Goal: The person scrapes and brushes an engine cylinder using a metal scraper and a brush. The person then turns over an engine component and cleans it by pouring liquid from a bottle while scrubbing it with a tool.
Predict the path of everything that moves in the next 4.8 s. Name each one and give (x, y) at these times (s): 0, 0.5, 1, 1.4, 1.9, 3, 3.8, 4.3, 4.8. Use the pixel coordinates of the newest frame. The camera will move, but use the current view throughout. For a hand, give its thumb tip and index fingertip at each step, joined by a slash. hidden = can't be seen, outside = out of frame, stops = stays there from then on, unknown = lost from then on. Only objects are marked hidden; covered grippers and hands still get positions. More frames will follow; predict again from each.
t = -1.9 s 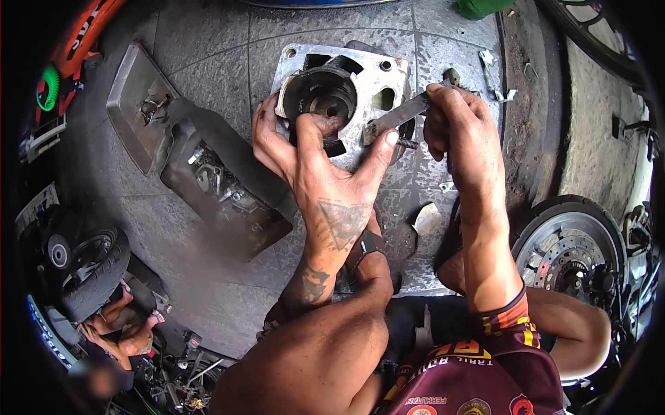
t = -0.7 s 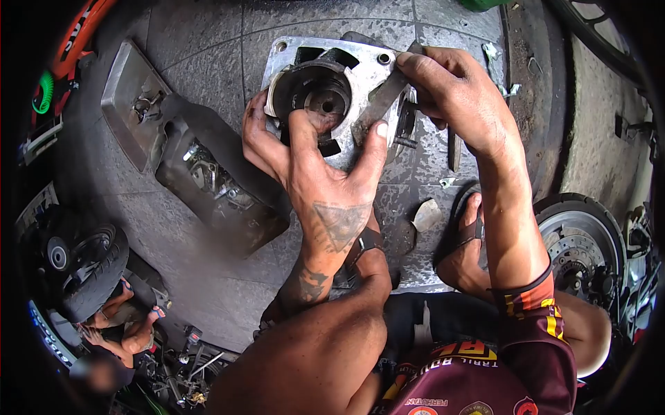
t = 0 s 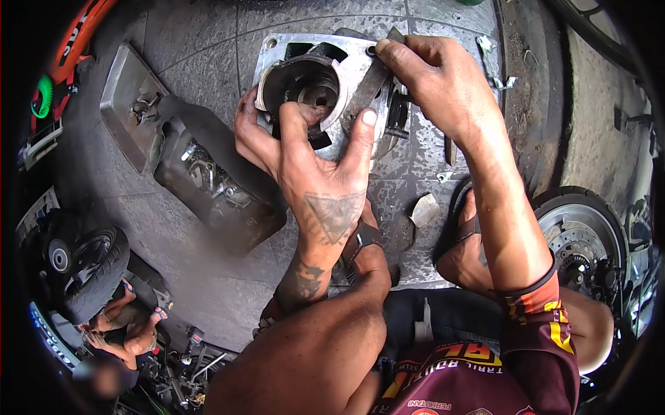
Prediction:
flat metal scraper: (372, 83) (375, 82) (387, 94) (377, 96) (371, 100) (370, 102) (373, 102) (371, 98) (427, 103)
left hand: (368, 118)/(320, 117) (370, 118)/(319, 114) (367, 124)/(319, 115) (368, 125)/(320, 116) (362, 124)/(315, 112) (367, 127)/(317, 115) (368, 127)/(314, 111) (362, 126)/(316, 115) (392, 162)/(314, 104)
right hand: (385, 46)/(395, 69) (387, 44)/(395, 52) (405, 57)/(413, 90) (393, 63)/(402, 92) (390, 66)/(400, 96) (393, 69)/(404, 99) (396, 68)/(404, 95) (394, 62)/(400, 110) (468, 62)/(467, 106)

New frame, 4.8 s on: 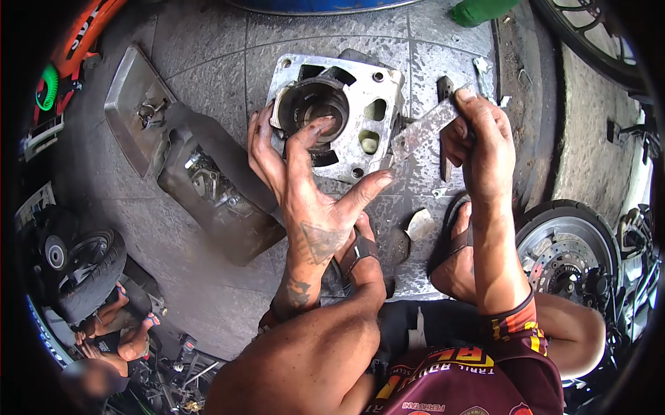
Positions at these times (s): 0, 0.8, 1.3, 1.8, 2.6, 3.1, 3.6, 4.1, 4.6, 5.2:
flat metal scraper: (426, 127) (453, 134) (430, 130) (390, 110) (410, 97) (445, 104) (418, 124) (398, 121) (393, 115) (382, 104)
left hand: (394, 179)/(325, 124) (266, 195)/(276, 148) (317, 165)/(257, 126) (388, 160)/(330, 119) (368, 146)/(333, 126) (351, 144)/(336, 128) (339, 149)/(328, 134) (385, 156)/(334, 130) (392, 157)/(337, 133) (379, 146)/(335, 136)
right hand: (464, 89)/(462, 129) (482, 94)/(486, 132) (458, 93)/(459, 132) (405, 75)/(414, 114) (446, 64)/(428, 92) (475, 78)/(469, 110) (438, 91)/(436, 133) (414, 85)/(417, 121) (411, 76)/(422, 112) (384, 73)/(398, 89)

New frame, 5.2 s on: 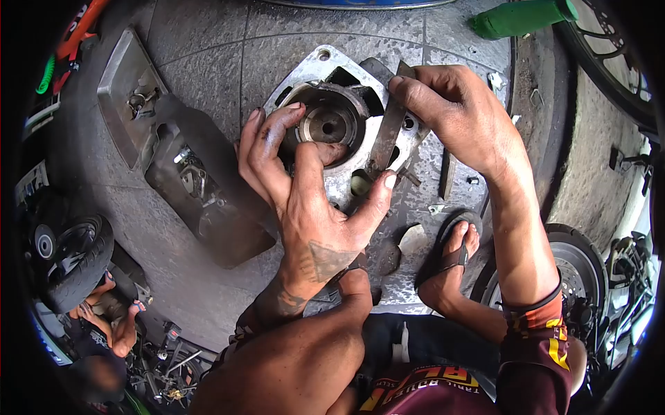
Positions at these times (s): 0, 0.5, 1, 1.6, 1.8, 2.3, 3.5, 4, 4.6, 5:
right hand: (397, 90)/(409, 107) (402, 87)/(411, 109) (410, 92)/(414, 116) (406, 89)/(410, 115) (403, 90)/(411, 111) (404, 92)/(413, 112) (409, 93)/(412, 111) (413, 94)/(417, 114) (405, 89)/(416, 109) (405, 88)/(411, 104)

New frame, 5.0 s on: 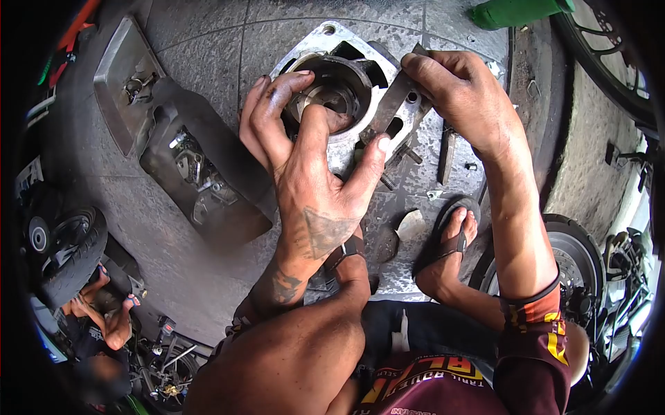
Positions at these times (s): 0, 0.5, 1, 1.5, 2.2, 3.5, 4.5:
flat metal scraper: (392, 100) (398, 105) (397, 107) (395, 103) (391, 101) (385, 103) (420, 120)
left hand: (381, 142)/(338, 129) (383, 143)/(334, 130) (386, 146)/(338, 124) (383, 146)/(338, 126) (383, 144)/(336, 127) (382, 147)/(337, 117) (374, 161)/(346, 114)
right hand: (408, 63)/(413, 83) (413, 68)/(416, 88) (412, 67)/(413, 86) (406, 66)/(412, 86) (405, 66)/(410, 83) (408, 67)/(409, 83) (467, 94)/(439, 112)

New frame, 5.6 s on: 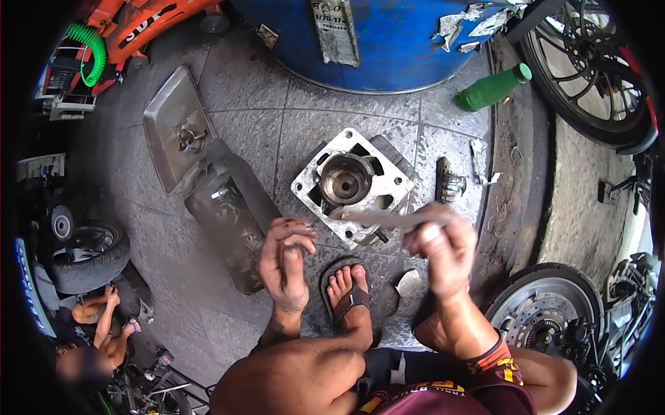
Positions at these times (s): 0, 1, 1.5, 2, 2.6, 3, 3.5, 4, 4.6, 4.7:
flat metal scraper: (387, 219) (389, 263) (406, 252) hidden hidden hidden hidden hidden hidden hidden
wooden-handled wire brush: (444, 189) (444, 189) (444, 189) (441, 199) (485, 175) (329, 290) (342, 284) (359, 240) (469, 171) (397, 250)
left hand: (289, 246)/(298, 227) (301, 210)/(298, 192) (341, 213)/(314, 185) (297, 218)/(287, 184) (372, 256)/(301, 196) (383, 235)/(309, 203) (391, 235)/(320, 205) (383, 227)/(306, 205) (383, 226)/(305, 204) (385, 232)/(307, 204)
right hand: (420, 227)/(406, 225) (401, 264)/(401, 259) (419, 253)/(425, 252) (435, 240)/(454, 230) (494, 211)/(494, 208) (392, 286)/(415, 264) (393, 276)/(427, 254) (400, 234)/(429, 224) (493, 183)/(503, 181) (444, 239)/(469, 225)

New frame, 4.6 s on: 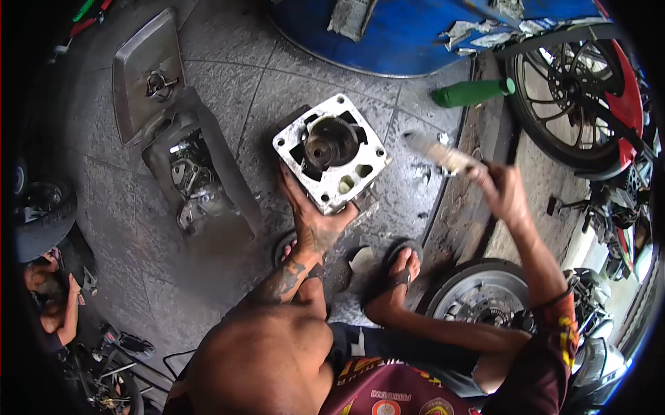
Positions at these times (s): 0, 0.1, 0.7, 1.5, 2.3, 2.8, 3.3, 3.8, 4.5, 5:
wooden-handled wire brush: (447, 157) (382, 216) (428, 137) (456, 145) (454, 156) (433, 174) (398, 88) (366, 57) (332, 81) (419, 140)
left hand: (354, 197)/(280, 163) (355, 203)/(280, 165) (350, 202)/(282, 167) (352, 203)/(283, 164) (351, 200)/(282, 165) (353, 206)/(285, 168) (352, 206)/(283, 167) (354, 208)/(287, 161) (295, 211)/(282, 136) (297, 202)/(269, 129)
right hand: (466, 172)/(472, 172) (423, 212)/(442, 204) (444, 160)/(457, 165) (474, 154)/(485, 158) (476, 162)/(493, 170) (457, 227)/(462, 180) (437, 145)/(424, 94) (412, 82)/(400, 45) (382, 118)/(371, 77) (428, 168)/(436, 146)

